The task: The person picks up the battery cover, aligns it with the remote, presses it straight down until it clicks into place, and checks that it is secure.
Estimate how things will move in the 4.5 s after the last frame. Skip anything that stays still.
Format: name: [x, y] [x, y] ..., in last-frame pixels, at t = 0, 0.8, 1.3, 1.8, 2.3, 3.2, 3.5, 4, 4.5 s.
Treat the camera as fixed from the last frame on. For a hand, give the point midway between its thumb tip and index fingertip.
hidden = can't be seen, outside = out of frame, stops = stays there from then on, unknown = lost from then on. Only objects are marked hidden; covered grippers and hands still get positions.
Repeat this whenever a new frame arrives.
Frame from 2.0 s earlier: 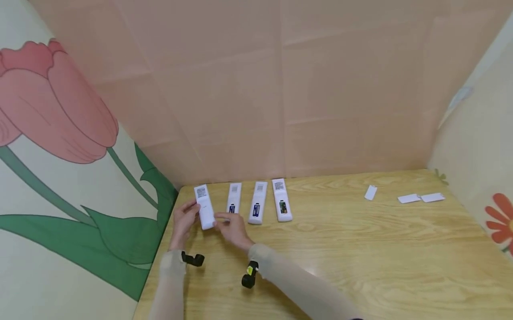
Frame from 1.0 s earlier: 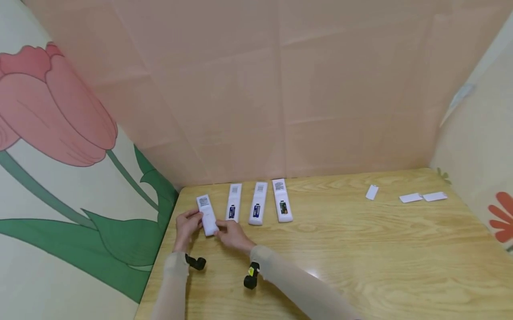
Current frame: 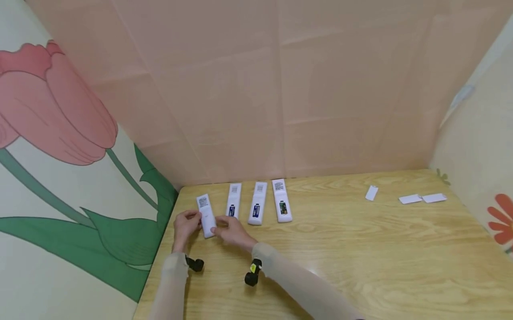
left hand: [208, 214] [214, 207] [222, 204] [232, 200] [240, 200] stops
right hand: [221, 224] [231, 218] [242, 205] [254, 198] [267, 193] [314, 185] [322, 182] [336, 177] [352, 174]

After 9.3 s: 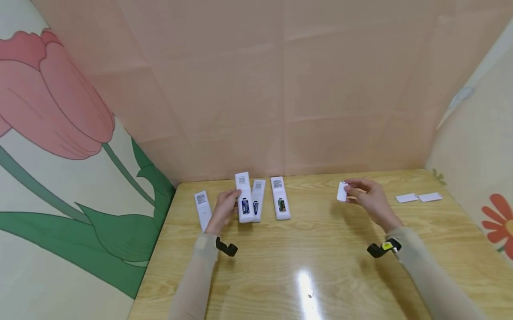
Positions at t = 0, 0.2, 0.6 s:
right hand: [355, 186] [351, 186] [344, 186]

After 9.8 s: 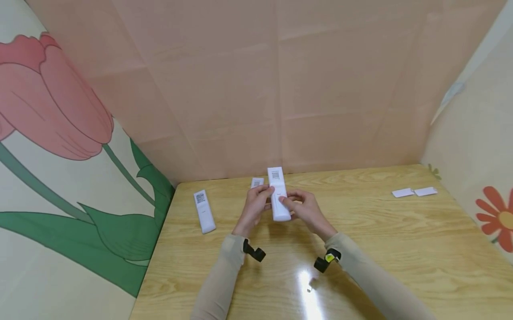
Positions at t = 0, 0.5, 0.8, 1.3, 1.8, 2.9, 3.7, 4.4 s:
white remote control: [278, 194] [278, 194] [278, 194] [273, 192] [267, 191] [250, 191] [238, 191] [232, 197]
white battery cover: [280, 204] [280, 204] [280, 204] [275, 202] [269, 201] [251, 201] [240, 201] [234, 206]
left hand: [283, 187] [283, 186] [283, 186] [278, 185] [271, 184] [255, 184] [241, 185] [235, 191]
right hand: [291, 197] [291, 198] [291, 197] [288, 197] [283, 201] [266, 201] [254, 203] [249, 209]

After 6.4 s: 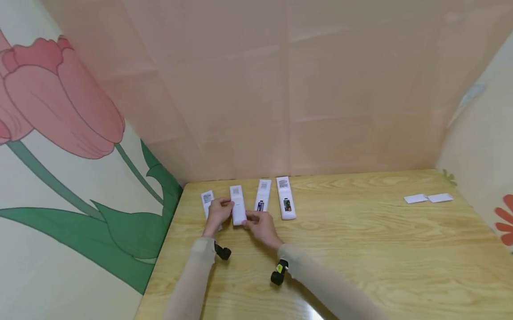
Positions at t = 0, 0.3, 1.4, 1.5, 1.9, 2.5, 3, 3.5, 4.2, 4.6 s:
left hand: [242, 201] [242, 202] [240, 201] [240, 200] [243, 198] [251, 197] [261, 196] [271, 198] stops
right hand: [252, 218] [252, 218] [252, 220] [254, 219] [269, 214] [290, 204] [310, 199] [324, 196] [361, 188] [377, 187]

